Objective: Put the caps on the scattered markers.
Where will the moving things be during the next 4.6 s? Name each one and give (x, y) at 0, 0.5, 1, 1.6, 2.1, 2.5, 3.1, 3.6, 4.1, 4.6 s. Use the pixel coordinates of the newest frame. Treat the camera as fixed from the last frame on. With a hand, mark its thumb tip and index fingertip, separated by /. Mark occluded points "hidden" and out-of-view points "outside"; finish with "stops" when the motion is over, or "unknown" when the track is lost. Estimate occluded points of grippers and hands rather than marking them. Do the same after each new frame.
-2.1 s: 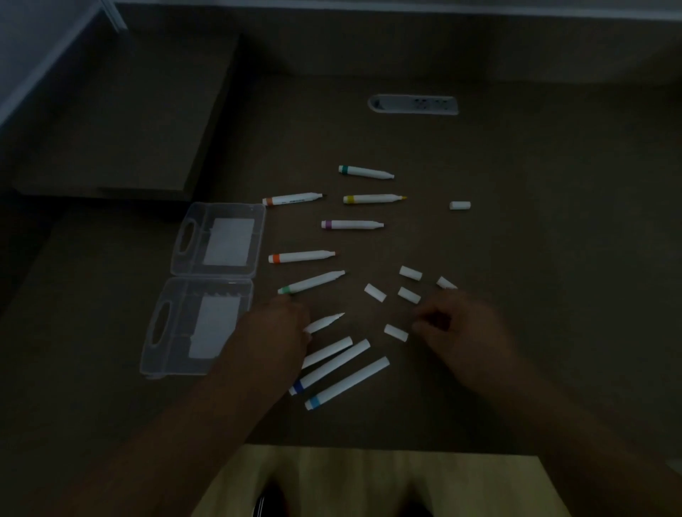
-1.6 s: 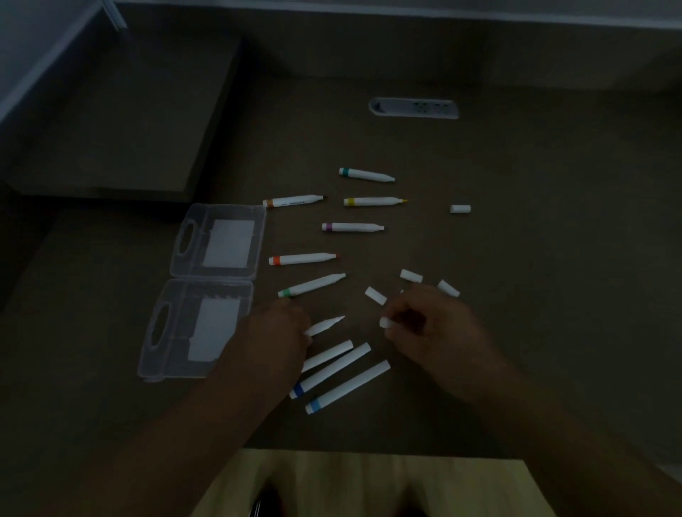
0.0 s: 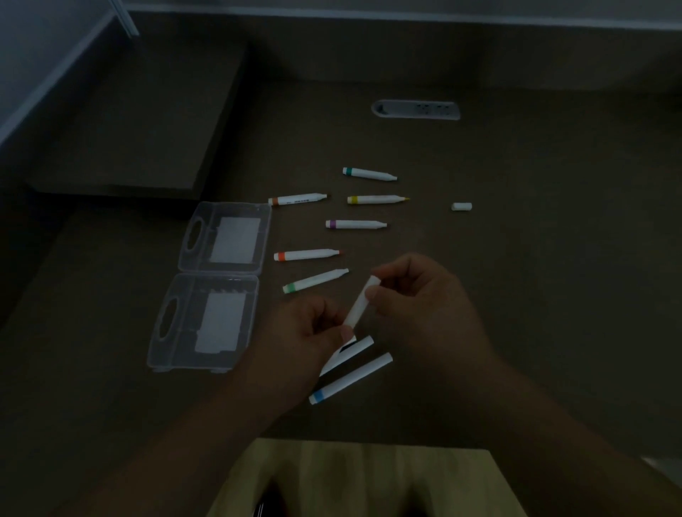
plain white marker: (353, 318) (323, 318) stops
marker with light green band: (315, 280) (315, 280) (325, 273) (336, 265) (342, 263) (343, 259) (321, 299) stops
marker with orange band: (307, 255) (307, 255) (307, 255) (307, 255) (307, 255) (307, 255) (307, 255) (316, 251) (336, 233) (341, 238)
white marker cap: (371, 285) (342, 309) (346, 314) stops
white cap with orange end: (379, 290) (379, 290) (376, 289) (391, 267) (390, 272) (381, 287) (381, 282) (388, 273) (389, 274) (381, 274)
left hand: (349, 325)/(355, 327) (314, 329)/(309, 326) (316, 297)/(308, 288) (325, 278)/(325, 269) (339, 273)/(344, 270) (342, 270)/(347, 264) (311, 312)/(305, 308) (310, 261)/(302, 245) (330, 239)/(333, 234) (339, 247)/(344, 241)
right hand: (367, 289)/(373, 275) (401, 297)/(394, 287) (370, 289)/(373, 279) (390, 265)/(389, 262) (390, 269)/(383, 271) (377, 283)/(372, 283) (377, 278)/(374, 280) (382, 268)/(378, 272) (383, 269)/(380, 272) (376, 268)/(370, 273)

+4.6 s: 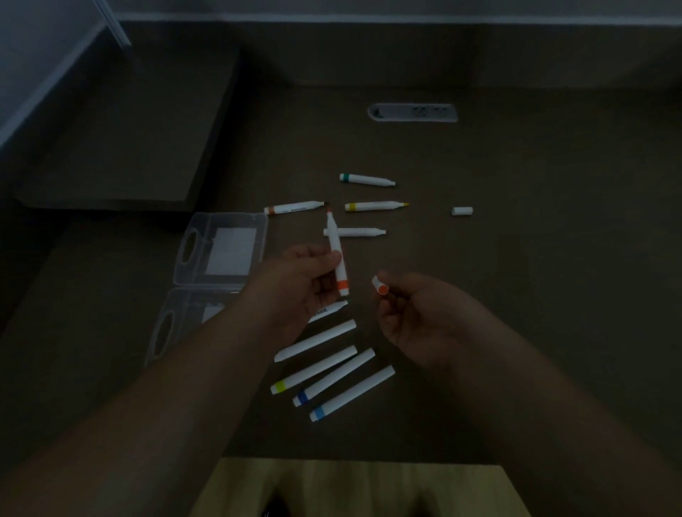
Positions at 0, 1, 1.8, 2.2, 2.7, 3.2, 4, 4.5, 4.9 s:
marker with light green band: (325, 311) (325, 311) (325, 311) (325, 311) (325, 311) (321, 312) (318, 307) (342, 264) (353, 262)
marker with orange band: (337, 253) (351, 290) (347, 287) (316, 272) (323, 279) stops
white cap with orange end: (380, 286) (392, 257) (375, 256) (340, 260) (346, 274) stops
white cap with brown end: hidden (415, 301) (415, 301) (415, 301) (407, 296) (415, 269) (404, 272) (386, 287) (382, 291)
left hand: (337, 258)/(342, 251) (352, 299)/(359, 291) (345, 294)/(355, 289) (309, 277)/(305, 279) (314, 283)/(311, 273) (320, 320)/(322, 299) (312, 311)/(316, 308) (341, 272)/(342, 264) (353, 271)/(356, 263)
right hand: (375, 279)/(370, 284) (384, 256)/(380, 247) (367, 265)/(361, 243) (434, 275)/(431, 266) (404, 302)/(409, 287) (409, 270)/(404, 255) (399, 270)/(389, 265) (381, 285)/(372, 286) (376, 288)/(364, 291)

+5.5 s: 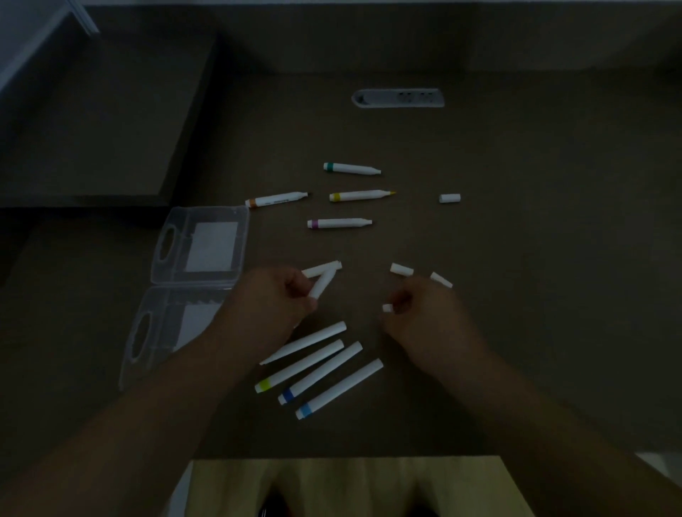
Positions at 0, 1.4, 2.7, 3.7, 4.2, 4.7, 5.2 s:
marker with light green band: (319, 287) (319, 309) (320, 275) (320, 306) stops
marker with yellow band: (361, 195) (361, 195) (361, 195) (361, 195) (371, 194) (375, 212) (342, 270)
white cap with brown end: (388, 308) (385, 323) stops
white cap with yellow end: hidden (419, 274) (397, 284) (419, 246) (454, 244) (446, 236) (398, 278)
left hand: (317, 297)/(320, 288) (310, 316)/(305, 311) (319, 279)/(320, 271) (335, 208)/(332, 203) (362, 193)/(360, 185) (363, 215)/(363, 212) (334, 272)/(341, 258)
right hand: (381, 310)/(382, 300) (415, 275)/(410, 265) (388, 277)/(381, 278) (407, 242)/(400, 245) (437, 241)/(430, 246) (434, 233)/(428, 236) (398, 279)/(391, 267)

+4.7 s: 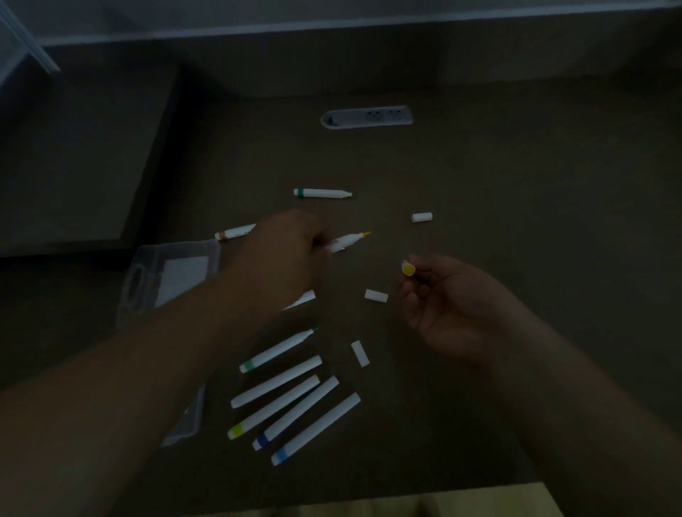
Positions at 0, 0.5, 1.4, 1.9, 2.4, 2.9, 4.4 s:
marker with yellow band: (341, 242) (305, 308) (314, 346) (328, 340) (362, 319) (361, 323) (349, 328)
white cap with yellow end: (408, 268) (359, 318) (335, 344) (349, 333) (377, 311) (386, 312) (372, 312)
white cap with purple end: hidden hidden hidden (415, 306) (414, 303) (412, 294) (380, 289)
left hand: (329, 245)/(330, 241) (299, 309)/(308, 292) (315, 342)/(318, 334) (320, 361)/(315, 336) (343, 356)/(335, 324) (345, 349)/(336, 321) (314, 245)/(318, 237)
right hand: (400, 261)/(395, 264) (365, 313)/(358, 300) (351, 330)/(345, 329) (432, 305)/(432, 298) (409, 300)/(407, 294) (414, 292)/(404, 290) (374, 281)/(362, 285)

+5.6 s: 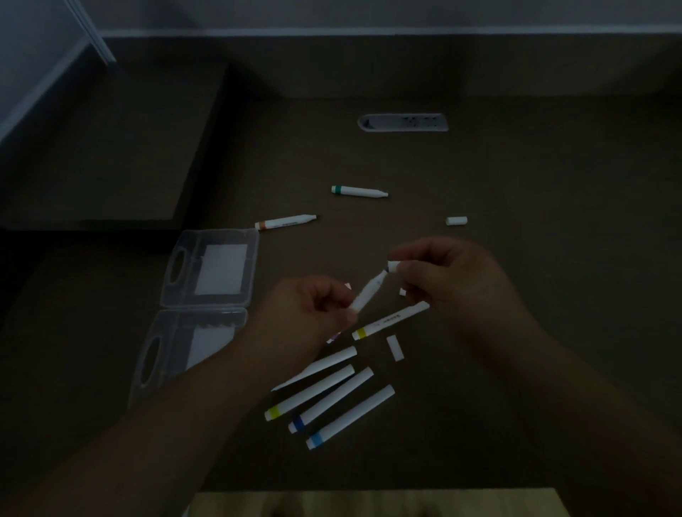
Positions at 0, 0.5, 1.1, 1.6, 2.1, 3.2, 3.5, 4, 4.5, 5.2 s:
marker with purple band: (361, 300) (360, 313) (338, 281) (319, 268) stops
marker with brown band: (287, 222) (287, 222) (287, 222) (287, 222) (295, 218) (361, 235) (358, 242) (322, 277) (332, 311) (330, 304)
white cap with purple end: (395, 267) (397, 289) (364, 272) (341, 263) stops
white cap with teal end: (456, 221) (456, 221) (456, 221) (456, 221) (443, 235) (402, 258) (397, 267) (409, 281) (424, 281) (431, 269)
left hand: (354, 312)/(363, 301) (353, 321)/(363, 316) (325, 287)/(328, 282) (305, 278)/(303, 272) (289, 223)/(282, 211) (357, 232)/(360, 225) (354, 238)/(357, 232) (327, 268)/(331, 261) (318, 315)/(318, 309) (340, 241)/(334, 215)
right hand: (395, 265)/(388, 255) (386, 293)/(376, 286) (424, 270)/(414, 254) (469, 227)/(468, 217) (446, 237)/(446, 230) (395, 251)/(388, 259) (390, 261)/(384, 269) (401, 273)/(394, 278) (417, 271)/(405, 280) (421, 258)/(413, 268)

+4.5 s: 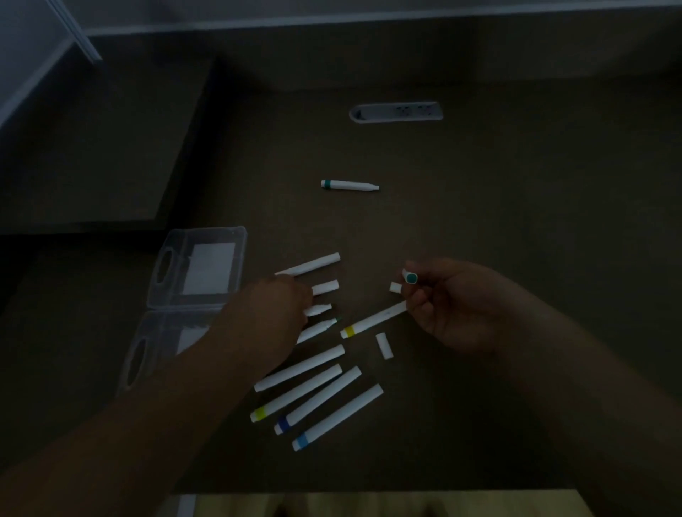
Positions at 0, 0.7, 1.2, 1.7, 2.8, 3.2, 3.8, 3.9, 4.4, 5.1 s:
marker with teal band: (350, 185) (350, 185) (357, 186) (382, 193) (343, 244) (336, 276) (342, 300) (352, 304) (428, 335) (425, 338)
white cap with teal end: (410, 277) (418, 264) (448, 217) (431, 229) (371, 267) (379, 249) (375, 284) (385, 290) (474, 339) (464, 344)
left hand: (305, 313)/(307, 308) (326, 237)/(321, 211) (348, 186)/(348, 180) (381, 199)/(382, 194) (339, 251)/(345, 247) (328, 290)/(338, 282) (331, 307)/(344, 304) (341, 312)/(352, 310) (335, 332)/(336, 307) (307, 329)/(306, 318)
right hand: (402, 267)/(392, 276) (407, 254)/(399, 263) (435, 213)/(424, 224) (420, 222)/(411, 233) (364, 258)/(362, 264) (381, 254)/(377, 244) (370, 285)/(359, 281) (380, 291)/(370, 285) (456, 346)/(456, 336) (392, 282)/(391, 272)

